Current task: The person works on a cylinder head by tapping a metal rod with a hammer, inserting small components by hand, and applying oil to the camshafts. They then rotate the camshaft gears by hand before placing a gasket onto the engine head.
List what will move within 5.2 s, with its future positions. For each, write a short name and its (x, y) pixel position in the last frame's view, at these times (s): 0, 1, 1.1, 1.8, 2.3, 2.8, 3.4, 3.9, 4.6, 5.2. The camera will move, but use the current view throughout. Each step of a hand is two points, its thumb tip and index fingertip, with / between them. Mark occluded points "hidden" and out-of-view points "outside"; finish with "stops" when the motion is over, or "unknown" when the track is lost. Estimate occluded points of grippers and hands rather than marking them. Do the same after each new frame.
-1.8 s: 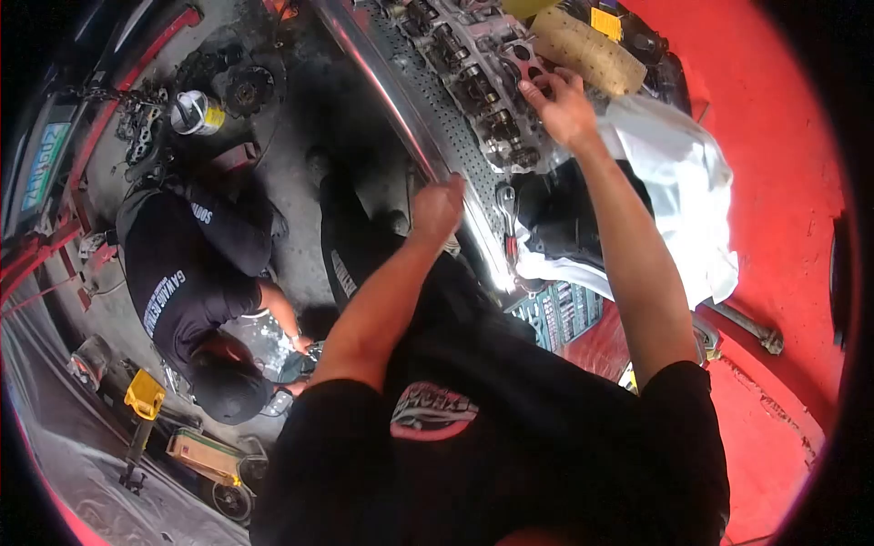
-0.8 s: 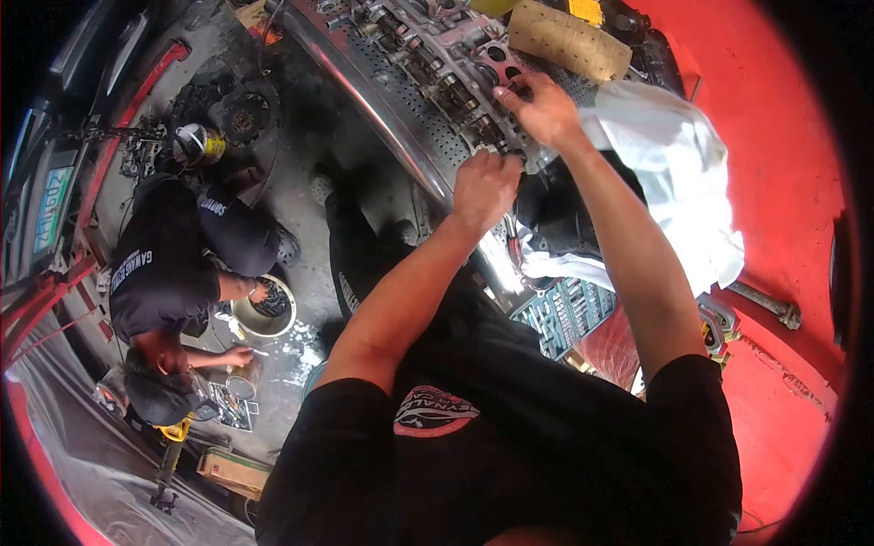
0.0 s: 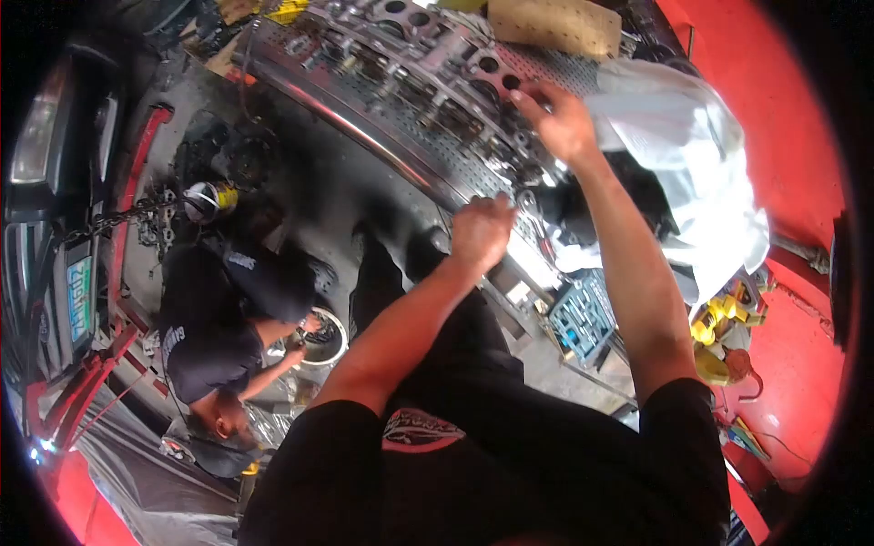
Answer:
steel camshaft with gear: (423, 93) (447, 112) (452, 109) (464, 110) (467, 110) (465, 112) (460, 109) (451, 111) (444, 99) (441, 113)
left hand: (518, 210)/(502, 209) (528, 183)/(514, 180) (520, 184)/(511, 183) (519, 185)/(508, 187) (512, 186)/(509, 186) (524, 187)/(514, 191) (520, 187)/(511, 189) (531, 181)/(520, 181) (512, 185)/(506, 182) (521, 187)/(515, 186)
right hand: (513, 95)/(524, 93) (523, 105)/(532, 86) (517, 121)/(530, 100) (524, 120)/(532, 103) (529, 125)/(533, 107) (531, 122)/(538, 101) (527, 101)/(532, 87) (527, 106)/(532, 94) (530, 92)/(539, 82) (528, 94)/(538, 86)

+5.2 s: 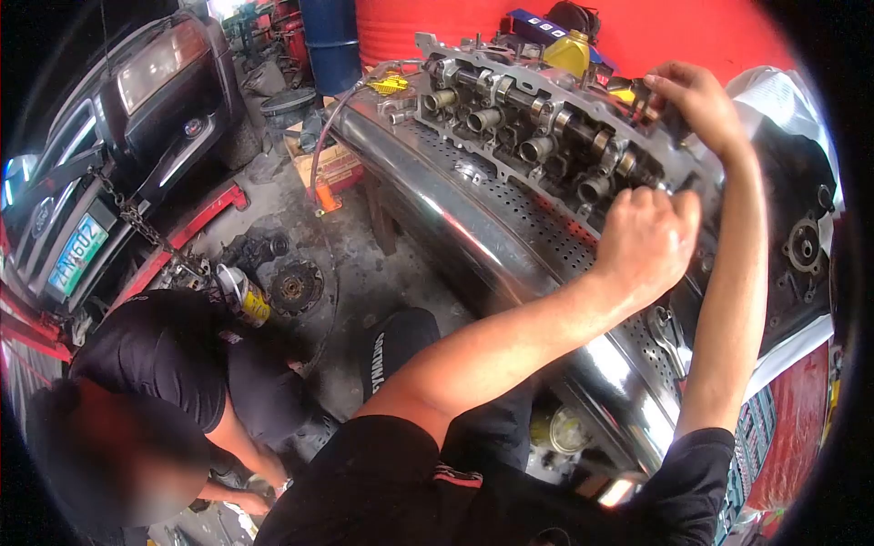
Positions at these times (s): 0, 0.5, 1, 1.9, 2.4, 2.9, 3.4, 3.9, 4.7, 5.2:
steel camshaft with gear: (557, 119) (534, 108) (533, 109) (541, 114) (544, 114) (544, 117) (550, 117) (590, 136) stops
left hand: (679, 218)/(673, 214) (696, 207)/(681, 203) (691, 211)/(682, 189) (685, 221)/(663, 208) (696, 209)/(683, 199) (690, 227)/(676, 199) (686, 234)/(674, 198) (674, 225)/(688, 195) (696, 214)/(694, 201) (661, 235)/(680, 211)

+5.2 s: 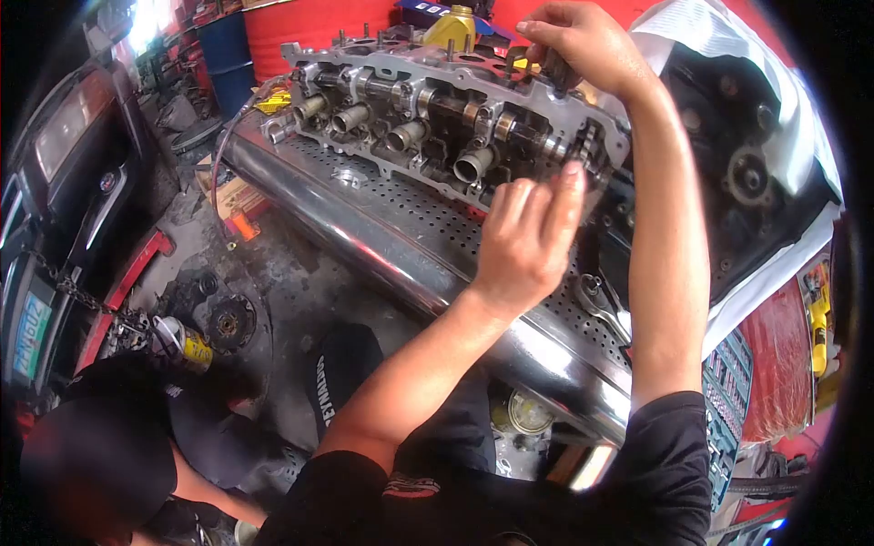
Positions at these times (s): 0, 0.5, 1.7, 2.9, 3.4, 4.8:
steel camshaft with gear: (453, 106) (458, 110) (448, 106) (442, 99) stops
left hand: (561, 199)/(575, 167) (574, 177)/(568, 174) (588, 144)/(573, 143) (589, 157)/(568, 159) (598, 150)/(571, 158) (591, 135)/(568, 137)

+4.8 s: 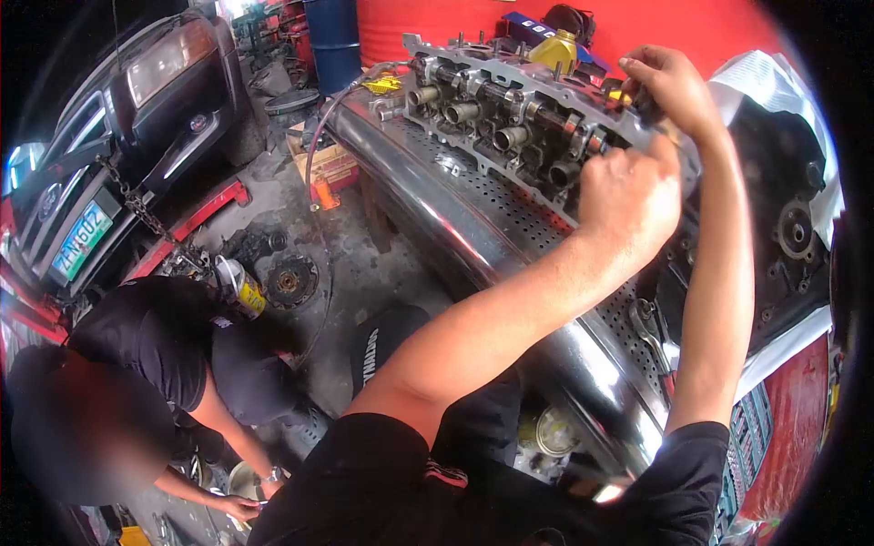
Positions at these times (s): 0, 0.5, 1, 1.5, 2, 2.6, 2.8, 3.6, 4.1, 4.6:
left hand: (666, 167)/(648, 165) (638, 215)/(633, 197) (662, 190)/(644, 196) (665, 175)/(648, 176) (634, 221)/(625, 205) (613, 254)/(633, 219) (630, 225)/(667, 165) (633, 211)/(670, 160) (616, 223)/(664, 164) (619, 235)/(658, 174)

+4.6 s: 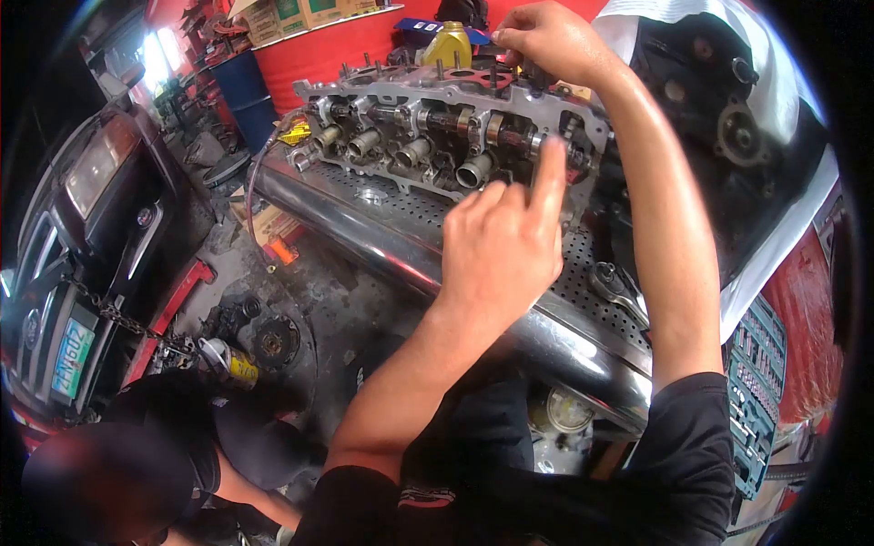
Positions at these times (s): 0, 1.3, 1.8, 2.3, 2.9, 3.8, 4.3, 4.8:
left hand: (538, 216)/(557, 139) (522, 204)/(560, 135) (511, 229)/(554, 166) (530, 196)/(565, 126) (522, 227)/(559, 157) (538, 207)/(564, 132) (527, 231)/(558, 159) (546, 201)/(564, 131)

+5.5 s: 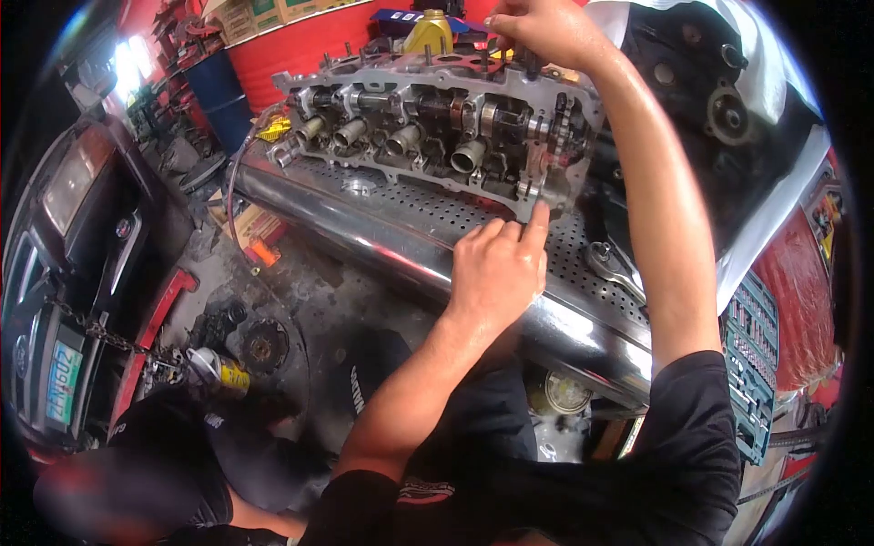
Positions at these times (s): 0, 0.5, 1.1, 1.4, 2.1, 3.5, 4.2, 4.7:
left hand: (530, 249)/(543, 204) (564, 153)/(549, 159) (567, 150)/(551, 158) (569, 140)/(548, 156) (528, 193)/(535, 124) (564, 148)/(554, 149) (566, 149)/(565, 106) (529, 227)/(552, 157)

